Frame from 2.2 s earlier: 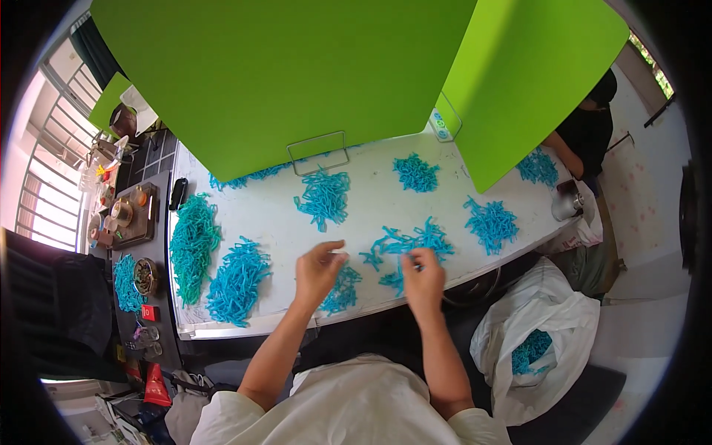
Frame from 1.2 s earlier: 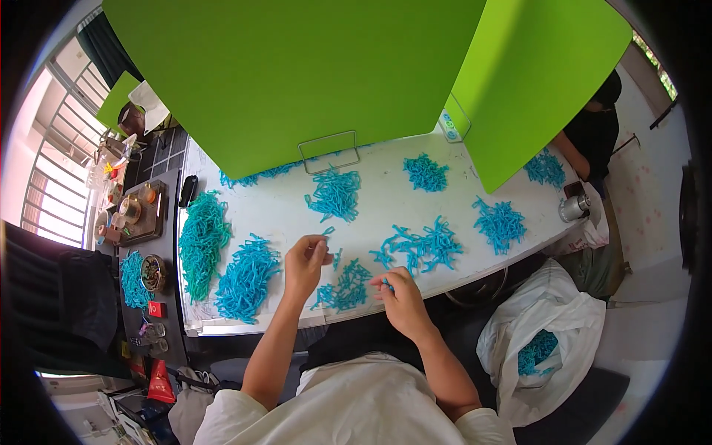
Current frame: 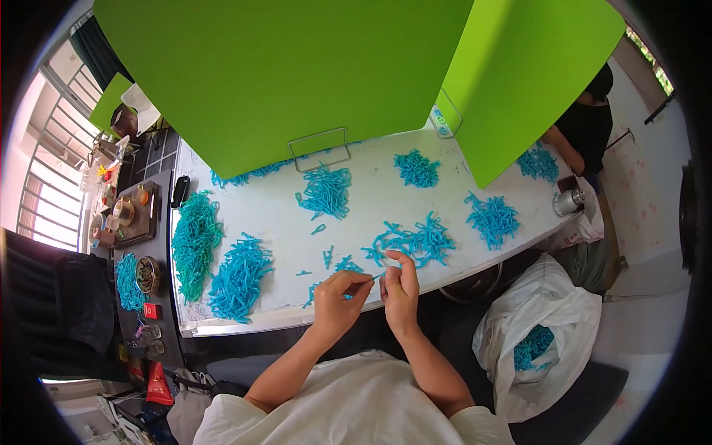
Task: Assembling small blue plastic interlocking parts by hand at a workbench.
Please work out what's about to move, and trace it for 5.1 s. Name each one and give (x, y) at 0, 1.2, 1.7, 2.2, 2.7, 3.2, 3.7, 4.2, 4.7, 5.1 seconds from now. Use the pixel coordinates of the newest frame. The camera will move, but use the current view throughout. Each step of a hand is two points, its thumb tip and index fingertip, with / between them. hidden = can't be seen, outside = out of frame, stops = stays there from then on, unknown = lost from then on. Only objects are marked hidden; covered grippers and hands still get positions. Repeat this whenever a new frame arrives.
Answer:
small blue plastic stem piece: (384, 274) (436, 242) hidden hidden hidden hidden hidden hidden hidden hidden
small blue plastic loop piece: (318, 229) (318, 229) (332, 241) (348, 254) (364, 266) (385, 270) stops
small blue plastic stem piece: hidden hidden (387, 246) (365, 267) (372, 269) (388, 273) (389, 275) (381, 276) (385, 275) (384, 270)
left hand: (370, 283)/(369, 279) (379, 229)/(385, 222) (343, 238)/(342, 228) (343, 251)/(343, 249) (360, 269)/(357, 265) (377, 274)/(375, 272) (374, 268)/(369, 266) (374, 274)/(370, 270) stops
right hand: (391, 267)/(386, 256) (431, 241)/(438, 234) (379, 251)/(382, 245) (367, 271)/(366, 265) (374, 274)/(374, 270) (391, 275)/(389, 272) (395, 273)/(390, 270) (384, 279)/(381, 275) stops

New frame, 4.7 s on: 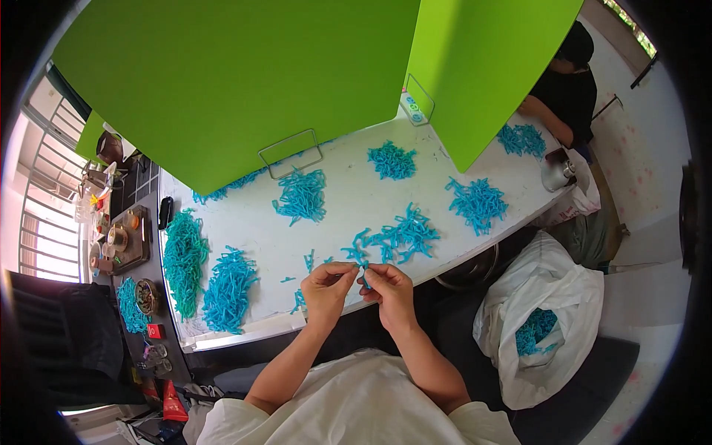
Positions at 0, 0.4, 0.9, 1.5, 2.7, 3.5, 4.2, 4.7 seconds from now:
small blue plastic stem piece: (366, 274) (365, 268) (412, 246) hidden hidden hidden hidden hidden
small blue plastic stem piece: hidden hidden hidden (376, 247) (350, 268) (351, 281) (356, 278) (357, 282)
small blue plastic loop piece: hidden hidden hidden hidden (335, 262) (343, 275) (342, 275) (345, 282)
left hand: (353, 272)/(349, 268) (351, 274)/(347, 270) (358, 241)/(353, 236) (320, 235)/(320, 234) (336, 264)/(334, 259) (345, 279)/(339, 273) (344, 276)/(338, 272) (352, 285)/(350, 279)
right hand: (370, 272)/(366, 269) (368, 275)/(366, 272) (404, 244)/(407, 240) (364, 244)/(363, 243) (354, 275)/(353, 270) (356, 284)/(355, 283) (360, 283)/(359, 279) (357, 292)/(356, 291)

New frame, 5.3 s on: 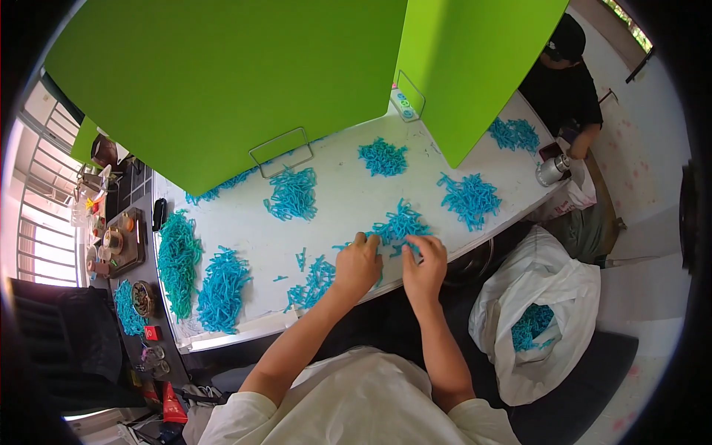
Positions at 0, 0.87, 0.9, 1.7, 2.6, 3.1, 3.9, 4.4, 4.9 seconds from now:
small blue plastic stem piece: hidden (337, 272) (334, 273) (341, 282) (341, 265) (365, 265) hidden hidden hidden
small blue plastic stem piece: hidden hidden hidden hidden hidden hidden (359, 268) (345, 269) (363, 252)
small blue plastic loop piece: hidden hidden hidden hidden (281, 235) (281, 235) (311, 255) (333, 270) (355, 254)
left hand: (378, 257)/(375, 243) (339, 278)/(337, 257) (338, 278)/(336, 257) (281, 229)/(280, 223) (321, 272)/(321, 266) (340, 269)/(339, 261) (282, 237)/(278, 234) (329, 275)/(325, 270) (350, 260)/(344, 254)
right hand: (409, 247)/(413, 238) (346, 271)/(339, 271) (344, 272)/(338, 272) (347, 275)/(340, 276) (339, 271)/(339, 268) (357, 266)/(359, 262) (361, 270)/(351, 263) (343, 277)/(347, 270) (368, 260)/(372, 253)

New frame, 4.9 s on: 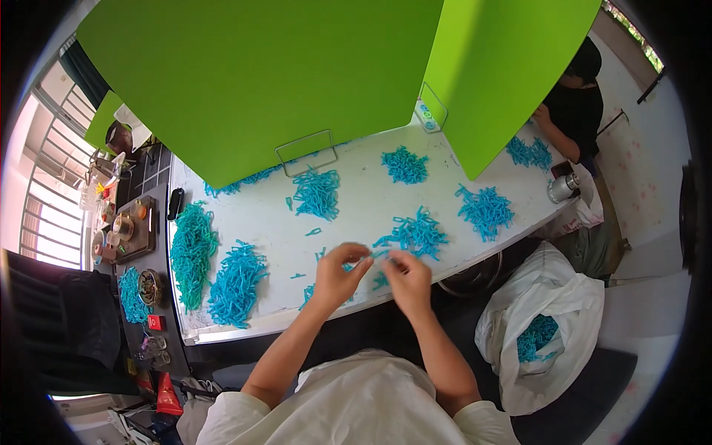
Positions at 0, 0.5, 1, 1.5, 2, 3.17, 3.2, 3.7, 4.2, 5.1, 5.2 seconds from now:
small blue plastic loop piece: (314, 231) (314, 231) (333, 247) (353, 263) (359, 263) hidden hidden hidden hidden hidden hidden
small blue plastic stem piece: hidden (371, 246) (367, 263) (365, 267) (367, 268) hidden hidden hidden hidden hidden hidden
small blue plastic stem piece: hidden hidden hidden hidden hidden (395, 275) (396, 274) (395, 270) (386, 270) (376, 274) (376, 276)
left hand: (368, 262)/(364, 256) (369, 250)/(366, 243) (317, 236)/(316, 229) (350, 263)/(346, 261) (353, 265)/(348, 261) (398, 288)/(390, 267) (399, 287)/(391, 267) (390, 278)/(387, 269) (383, 280)/(382, 266) (328, 225)/(326, 215) (322, 229)/(320, 221)
right hand: (386, 263)/(390, 256) (390, 253)/(386, 239) (371, 262)/(368, 257) (370, 270)/(369, 265) (372, 271)/(370, 267) (419, 258)/(423, 250) (420, 261)/(424, 253) (418, 265)/(397, 262) (392, 257)/(372, 260) (379, 269)/(379, 270) (379, 272)/(379, 272)

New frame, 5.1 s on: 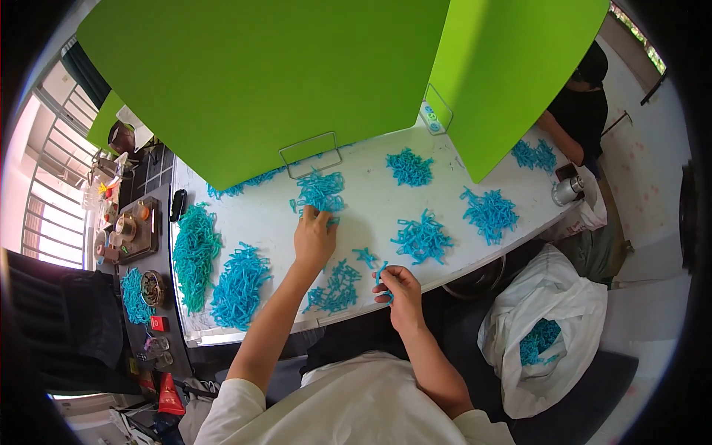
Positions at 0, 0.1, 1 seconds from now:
left hand: (333, 227)/(331, 218) (327, 232)/(325, 224) (355, 268)/(352, 265)
right hand: (385, 273)/(384, 273) (385, 275)/(384, 275) (375, 286)/(375, 283)

